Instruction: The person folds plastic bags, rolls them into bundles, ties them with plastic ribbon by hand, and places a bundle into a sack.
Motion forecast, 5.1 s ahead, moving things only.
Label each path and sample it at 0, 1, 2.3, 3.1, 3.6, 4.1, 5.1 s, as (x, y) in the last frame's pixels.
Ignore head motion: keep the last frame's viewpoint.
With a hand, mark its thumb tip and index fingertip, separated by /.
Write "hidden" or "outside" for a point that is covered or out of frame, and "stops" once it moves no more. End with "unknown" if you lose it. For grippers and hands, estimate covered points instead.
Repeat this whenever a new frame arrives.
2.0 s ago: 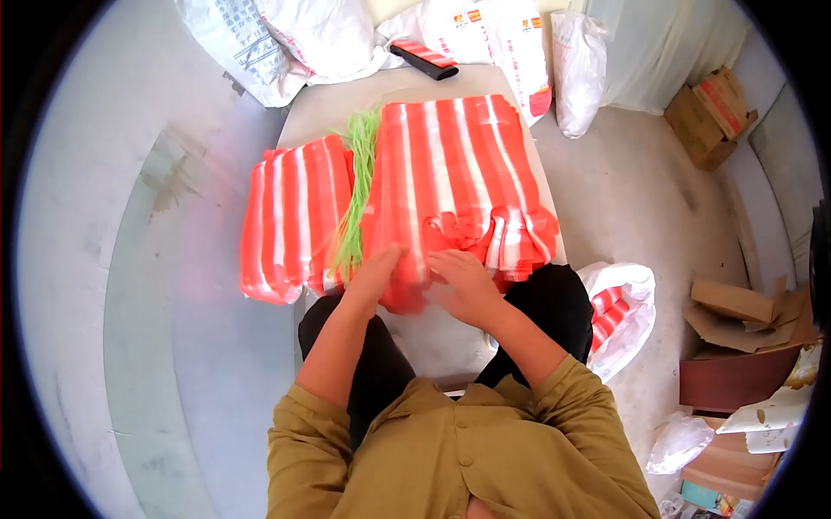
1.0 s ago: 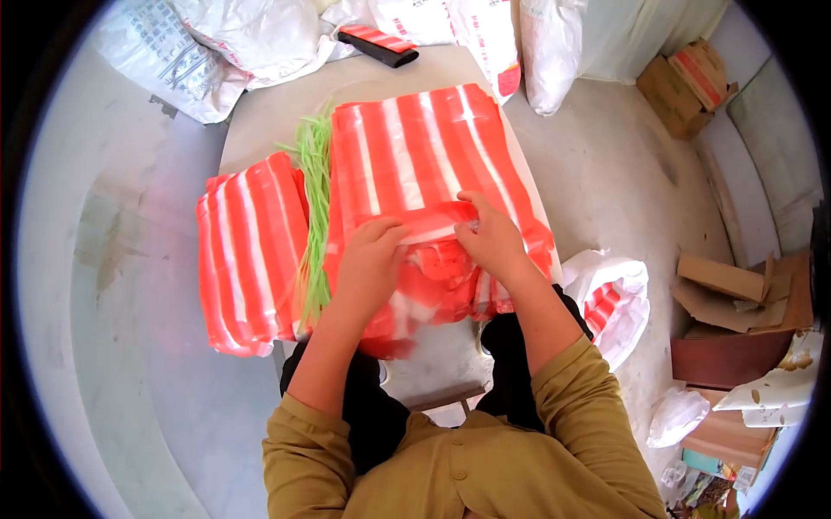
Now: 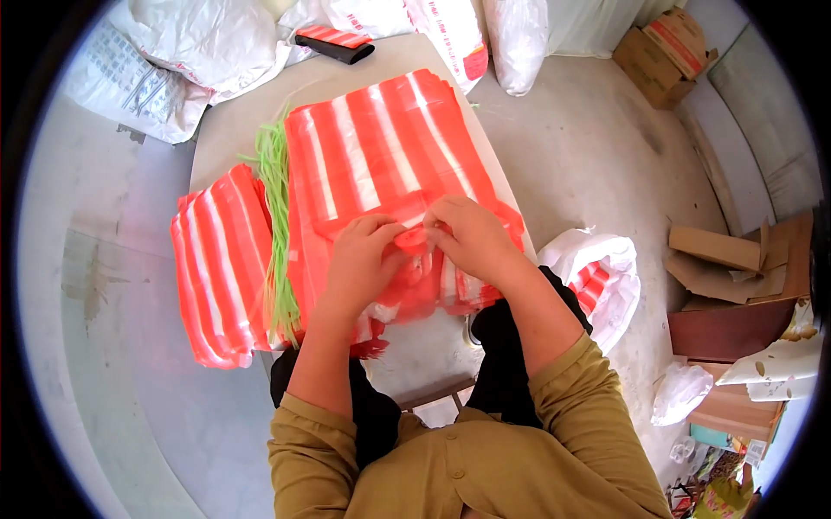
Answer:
left hand: (392, 250)/(400, 229) (377, 214)/(381, 226) (394, 250)/(400, 235) (393, 253)/(397, 241) (388, 228)/(382, 221) (387, 238)/(389, 218) (330, 233)/(333, 219)
right hand: (435, 231)/(434, 228) (417, 251)/(408, 224) (409, 254)/(407, 220) (436, 230)/(420, 222) (423, 217)/(424, 209) (427, 219)/(415, 206) (421, 211)/(414, 203)

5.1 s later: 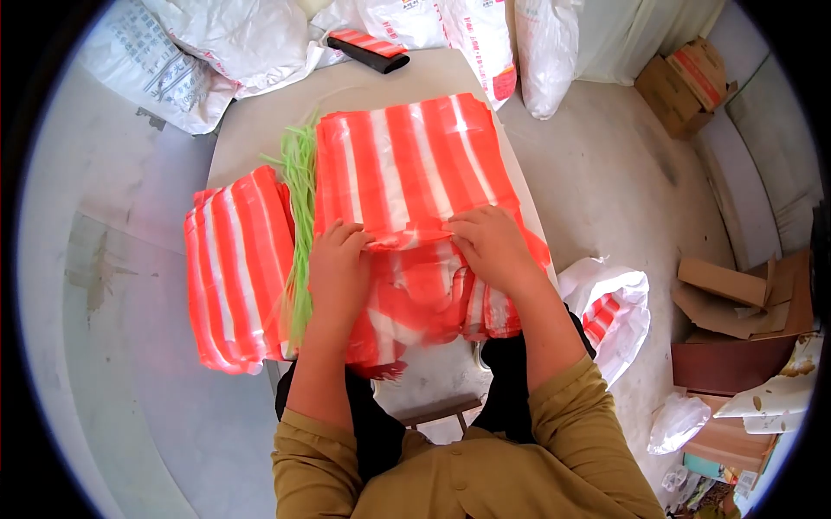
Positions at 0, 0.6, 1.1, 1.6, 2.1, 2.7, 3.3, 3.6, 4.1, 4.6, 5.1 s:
red and white striped plastic bags: (406, 178) (405, 230) (404, 244) (420, 241) (412, 241) (415, 243) stops
left hand: (362, 251)/(366, 237) (387, 318)/(395, 291) (389, 298)/(385, 302) (375, 293)/(362, 282) (344, 291)/(335, 288) (347, 322)/(347, 293) (334, 301)/(337, 290) (332, 268)/(323, 254) (340, 276)/(341, 252) (339, 272)/(337, 249) (334, 278)/(336, 253)
right hand: (459, 238)/(451, 229) (456, 297)/(447, 288) (485, 287)/(483, 272) (485, 273)/(490, 269) (496, 275)/(493, 263) (505, 299)/(484, 273) (514, 270)/(511, 256) (508, 229)/(510, 218) (506, 227)/(499, 221) (504, 236)/(495, 215) (510, 236)/(497, 219)

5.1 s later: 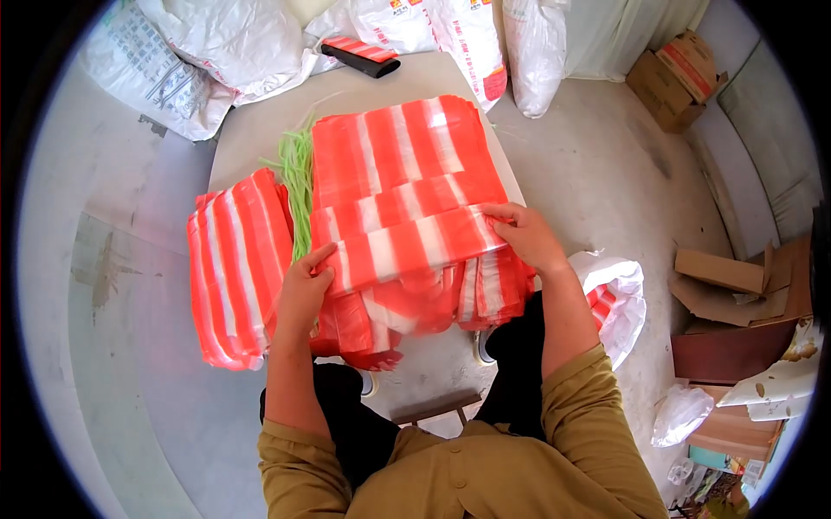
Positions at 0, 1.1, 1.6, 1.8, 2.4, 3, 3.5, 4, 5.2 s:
left hand: (330, 270)/(332, 247) (319, 288)/(319, 269) (317, 245)/(302, 227) (321, 248)/(310, 230) (317, 256)/(304, 237) (309, 279)/(315, 273) (314, 271)/(322, 270) (325, 276)/(324, 283) (326, 270)/(319, 274)
right hand: (496, 225)/(483, 209) (502, 239)/(490, 226) (478, 196)/(486, 172) (476, 196)/(478, 184) (507, 189)/(500, 182) (504, 208)/(498, 202) (501, 207)/(493, 198) (503, 208)/(496, 197) (499, 203)/(494, 189)

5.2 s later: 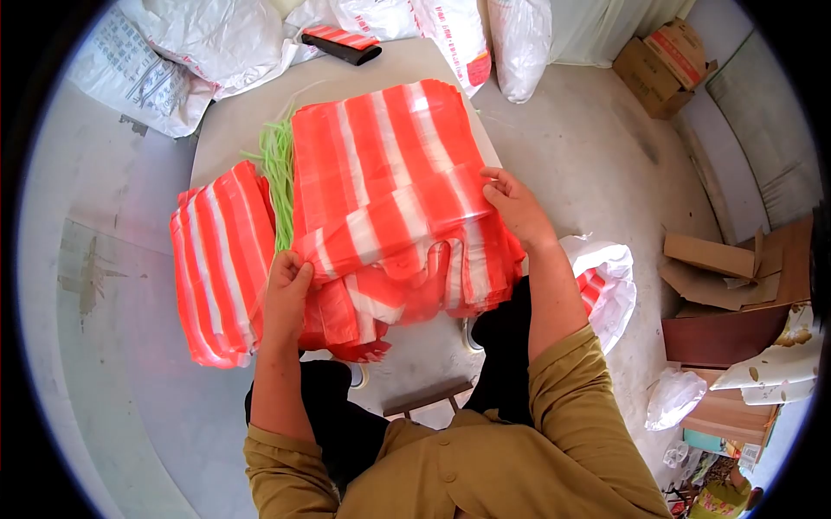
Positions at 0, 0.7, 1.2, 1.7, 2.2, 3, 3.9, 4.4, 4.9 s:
red and white striped plastic bags: (393, 223) (395, 224) (398, 223) (397, 224) (398, 224) (385, 235) (412, 205) (389, 228) (383, 236)
left hand: (309, 261)/(301, 265) (305, 260)/(303, 263) (304, 259)/(303, 262) (302, 259)/(302, 262) (302, 258)/(303, 261) (333, 286)/(313, 244) (358, 271)/(361, 243) (378, 258)/(356, 220) (377, 271)/(364, 223)
right hand: (484, 187)/(479, 173) (489, 199)/(487, 189) (485, 199)/(484, 186) (484, 201)/(481, 182) (486, 193)/(489, 183) (425, 242)/(404, 215) (469, 172)/(496, 131) (394, 212)/(411, 180) (385, 231)/(415, 169)

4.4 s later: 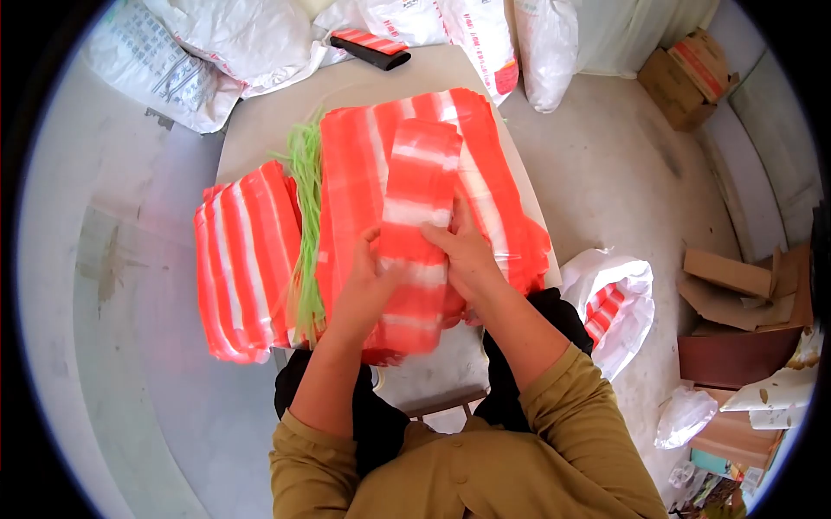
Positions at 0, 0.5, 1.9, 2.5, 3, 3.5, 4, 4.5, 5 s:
red and white striped plastic bags: (417, 236) (398, 247) (397, 244) (350, 266) (352, 273) (366, 272) (362, 283) stops
pale translucent plastic ribbon: hidden hidden hidden hidden (405, 260) (423, 239) (419, 242) (352, 262) (357, 264)
left hand: (405, 266)/(383, 226) (403, 278)/(391, 230) (300, 256)/(310, 255) (387, 295)/(384, 276) (364, 277)/(359, 258) (376, 266)/(339, 251) (303, 247)/(311, 244) (343, 272)/(346, 268) (359, 277)/(359, 262)
right hand: (422, 222)/(440, 190) (412, 239)/(443, 179) (409, 243)/(426, 193) (382, 282)/(369, 235) (419, 256)/(417, 250) (445, 221)/(435, 215) (455, 211)/(443, 199) (365, 270)/(354, 252) (361, 266)/(357, 264)

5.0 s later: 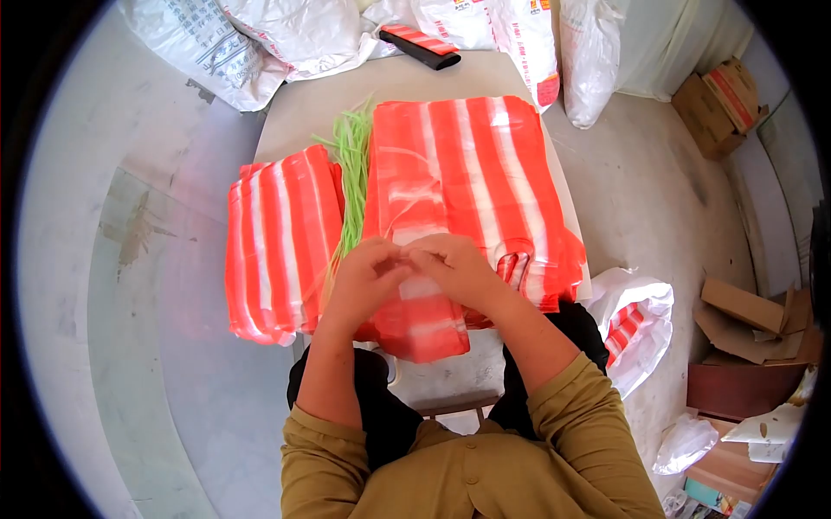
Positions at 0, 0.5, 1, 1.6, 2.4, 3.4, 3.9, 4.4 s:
pale translucent plastic ribbon: (406, 256) (409, 253) (410, 255) (399, 258) (400, 233) (403, 234) (407, 243) (411, 251)
left hand: (407, 268)/(408, 253) (405, 263)/(402, 265) (399, 255)/(397, 260) (378, 259)/(365, 260) (400, 256)/(385, 210) (408, 252)/(409, 254) stops
right hand: (412, 257)/(407, 255) (428, 254)/(414, 243) (419, 260)/(424, 259) (418, 238)/(423, 263) (414, 251)/(412, 250) (416, 254)/(407, 241) (414, 260)/(412, 246) (420, 259)/(421, 242)

